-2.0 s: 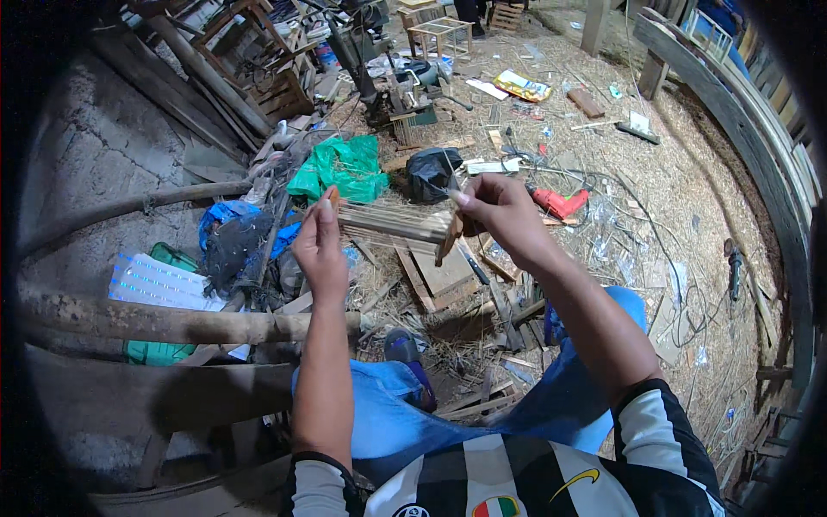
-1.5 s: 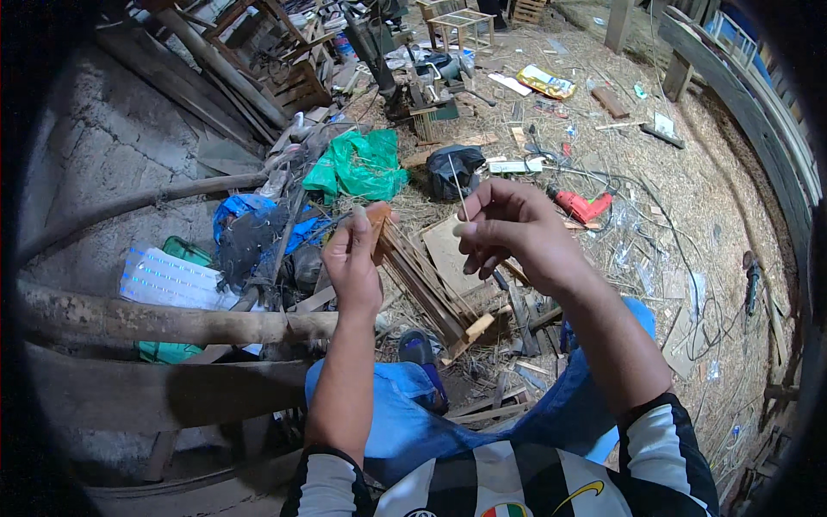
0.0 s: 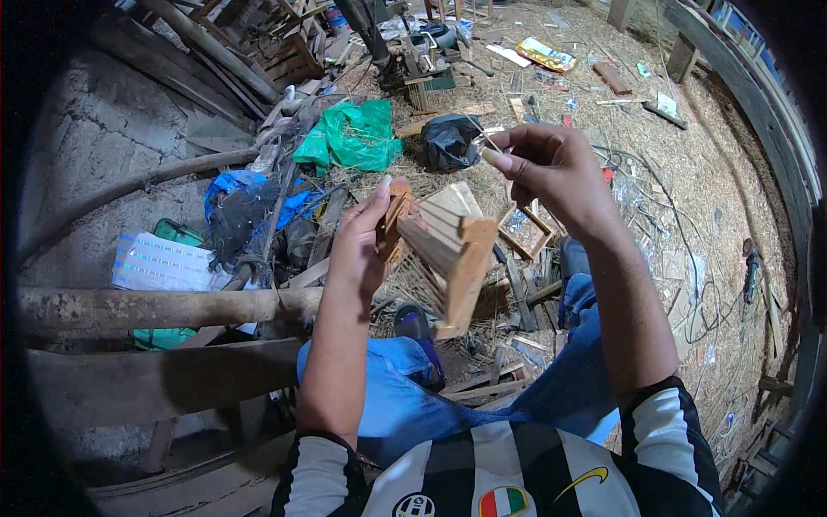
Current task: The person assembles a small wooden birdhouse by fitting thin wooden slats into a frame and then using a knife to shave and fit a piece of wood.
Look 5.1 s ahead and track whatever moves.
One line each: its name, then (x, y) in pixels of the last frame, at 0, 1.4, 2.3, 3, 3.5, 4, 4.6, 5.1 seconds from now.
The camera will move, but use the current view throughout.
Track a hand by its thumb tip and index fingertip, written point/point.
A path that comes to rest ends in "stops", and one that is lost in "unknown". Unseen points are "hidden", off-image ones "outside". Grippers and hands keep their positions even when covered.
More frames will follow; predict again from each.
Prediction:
wooden cage frame with thin slats: (429, 252) (440, 249) (435, 243) (436, 242) (436, 240) (435, 240) (427, 238) (403, 240)
thin wooden stick: (487, 138) (444, 194) (437, 209) (438, 209) (437, 208) (433, 209) hidden hidden
left hand: (380, 185)/(402, 183) (382, 192)/(390, 183) (392, 194)/(398, 184) (392, 194)/(399, 185) (395, 197)/(398, 187) (400, 199)/(398, 184) (363, 186)/(356, 171) (346, 186)/(333, 169)
right hand: (493, 158)/(492, 153) (476, 217)/(486, 210) (472, 233)/(475, 227) (466, 231)/(474, 226) (460, 230)/(470, 224) (455, 233)/(464, 227) (469, 202)/(489, 192) (437, 223)/(445, 224)

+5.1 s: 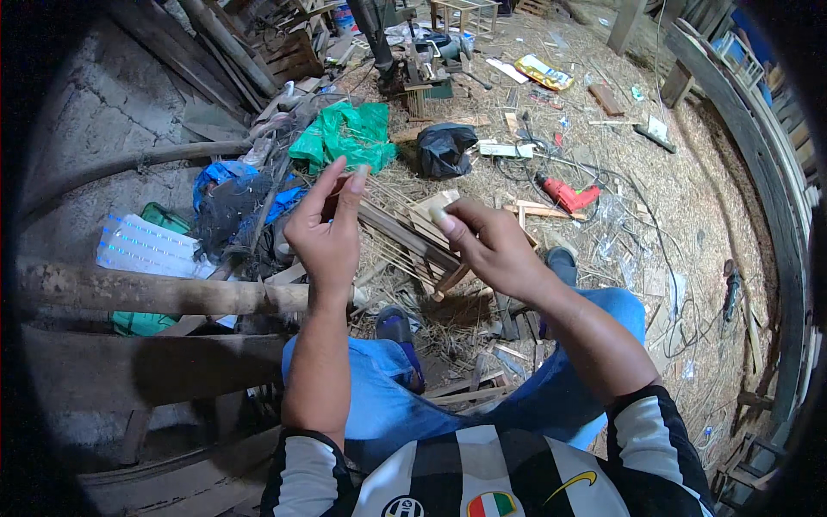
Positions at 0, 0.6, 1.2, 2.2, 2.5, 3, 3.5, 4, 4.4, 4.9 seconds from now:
wooden cage frame with thin slats: (403, 237) (403, 165) (413, 143) (426, 153) (421, 155) (431, 160) (436, 192) (432, 206) (437, 208) (438, 211)
left hand: (353, 178)/(341, 161) (401, 237)/(410, 190) (408, 220)/(416, 201) (421, 248)/(400, 219) (416, 253)/(390, 224) (334, 212)/(373, 195) (345, 198)/(377, 194) (335, 211)/(367, 193) (317, 215)/(358, 184) (308, 224)/(351, 192)
right hand: (439, 222)/(444, 224) (478, 165)/(442, 178) (496, 152)/(468, 158) (468, 194)/(472, 191) (468, 200)/(473, 192) (446, 227)/(459, 221) (435, 266)/(427, 241) (442, 269)/(439, 251) (434, 283)/(432, 262) (439, 284)/(438, 266)

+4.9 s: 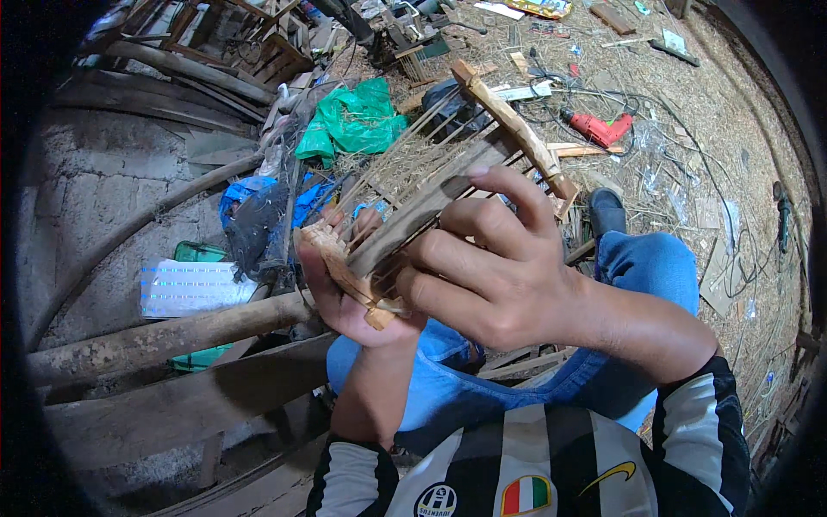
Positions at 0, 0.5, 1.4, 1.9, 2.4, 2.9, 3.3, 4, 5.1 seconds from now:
wooden cage frame with thin slats: (426, 202) (428, 204) (430, 205) (430, 204) (429, 205) (437, 189) (404, 171) (442, 149) (440, 150)
left hand: (297, 250)/(328, 205) (304, 246)/(339, 200) (312, 236)/(369, 195) (312, 240)/(368, 194) (305, 250)/(359, 187) (324, 223)/(379, 175) (327, 215)/(365, 194) (380, 202)/(422, 187) (403, 213)/(435, 204)
right hand: (439, 296)/(432, 277) (439, 297)/(419, 268) (437, 296)/(431, 279) (436, 294)/(436, 281) (436, 294)/(437, 280) (432, 278)/(430, 267) (488, 160)/(523, 101) (518, 95)/(524, 60) (500, 161)/(501, 149)

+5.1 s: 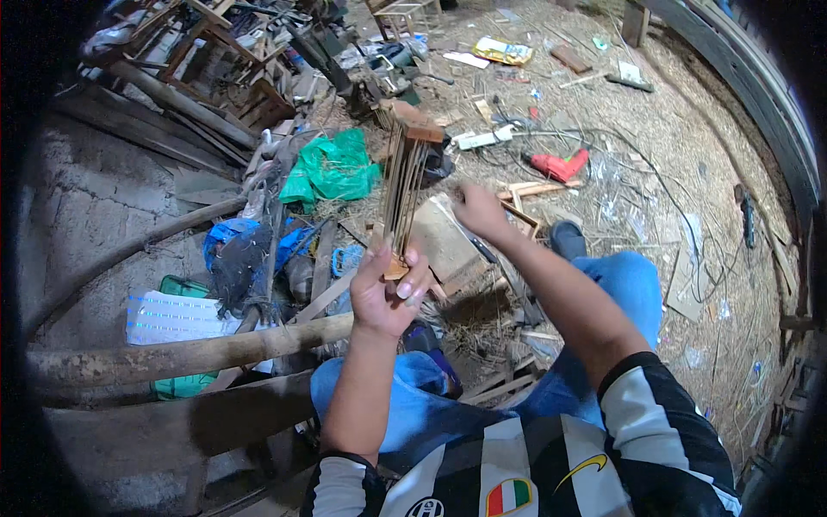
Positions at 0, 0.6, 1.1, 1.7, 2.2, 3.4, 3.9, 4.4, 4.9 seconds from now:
wooden cage frame with thin slats: (404, 194) (357, 205) (362, 207) (385, 203) (376, 204) (336, 204) (352, 189) (348, 195) (345, 199)
knife with dark handle: (476, 242) (468, 239) (396, 142) (395, 112) (356, 164) (435, 243) (446, 246) stops
left hand: (377, 244)/(402, 237) (342, 263)/(368, 244) (348, 267)/(371, 254) (361, 267)/(384, 248) (363, 265)/(376, 261) (321, 264)/(348, 213) (326, 251)/(357, 251) (350, 253)/(301, 223) (331, 272)/(271, 256)
right hand: (460, 204)/(461, 193) (485, 253)/(488, 247) (458, 121)/(448, 135) (460, 137)/(449, 138) (454, 141)/(447, 134) (450, 253)/(460, 240) (414, 170)/(424, 166) (377, 263)/(393, 252) (371, 252)/(381, 257)

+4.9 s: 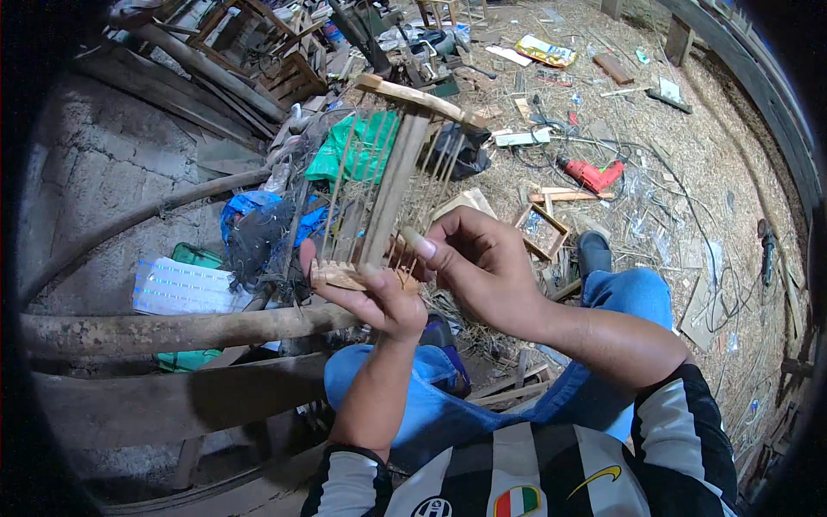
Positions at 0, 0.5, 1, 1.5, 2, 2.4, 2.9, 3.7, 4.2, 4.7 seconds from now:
wooden cage frame with thin slats: (394, 185) (385, 196) (390, 197) (387, 195) (410, 197) (427, 169) (427, 147) (404, 162) stops
left hand: (370, 264)/(301, 238) (339, 304)/(285, 256) (357, 312)/(290, 272) (340, 329)/(311, 260) (361, 307)/(358, 240) (409, 286)/(339, 260) (430, 230)/(405, 199) (434, 220)/(422, 209) (435, 221)/(424, 210) (430, 224)/(425, 216)
right hand: (419, 247)/(425, 252) (411, 270)/(417, 266) (413, 267)/(418, 264) (413, 269)/(417, 261) (435, 247)/(429, 251) (455, 206)/(455, 208) (466, 189)/(480, 184) (459, 197)/(466, 191) stops

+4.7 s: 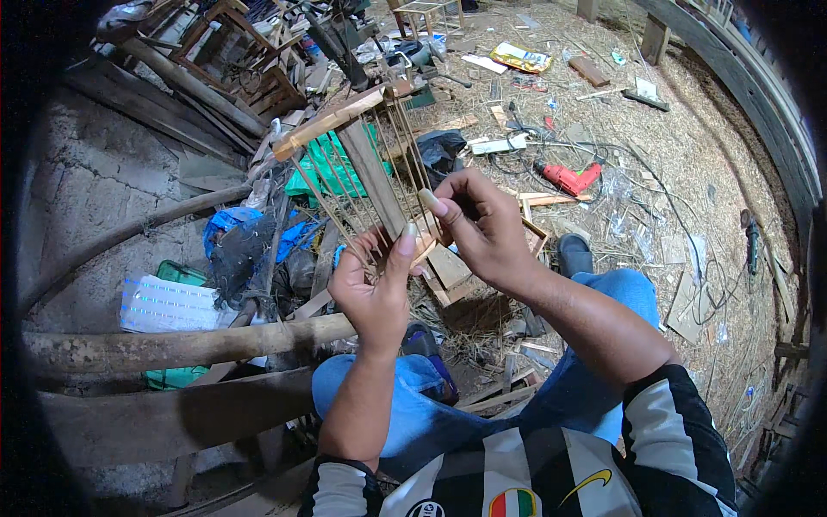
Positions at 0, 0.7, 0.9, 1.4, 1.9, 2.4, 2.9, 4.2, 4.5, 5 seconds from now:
wooden cage frame with thin slats: (372, 178) (378, 184) (383, 178) (385, 177) (389, 179) (393, 188) (394, 189) (396, 189) (396, 187) (385, 209)
left hand: (403, 234)/(398, 227) (408, 240)/(398, 229) (414, 240)/(393, 221) (426, 238)/(419, 214) (428, 248)/(423, 220) (428, 253)/(418, 224) (429, 255)/(422, 228) (431, 253)/(422, 228) (428, 256)/(415, 228) (418, 256)/(416, 227)
right hand: (434, 206)/(440, 202) (435, 212)/(442, 209) (437, 208)/(447, 209) (435, 201)/(445, 204) (436, 207)/(446, 204) (442, 207)/(449, 205) (442, 209)/(449, 207) (446, 207)/(452, 211) (440, 215)/(449, 213) (440, 227)/(446, 218)

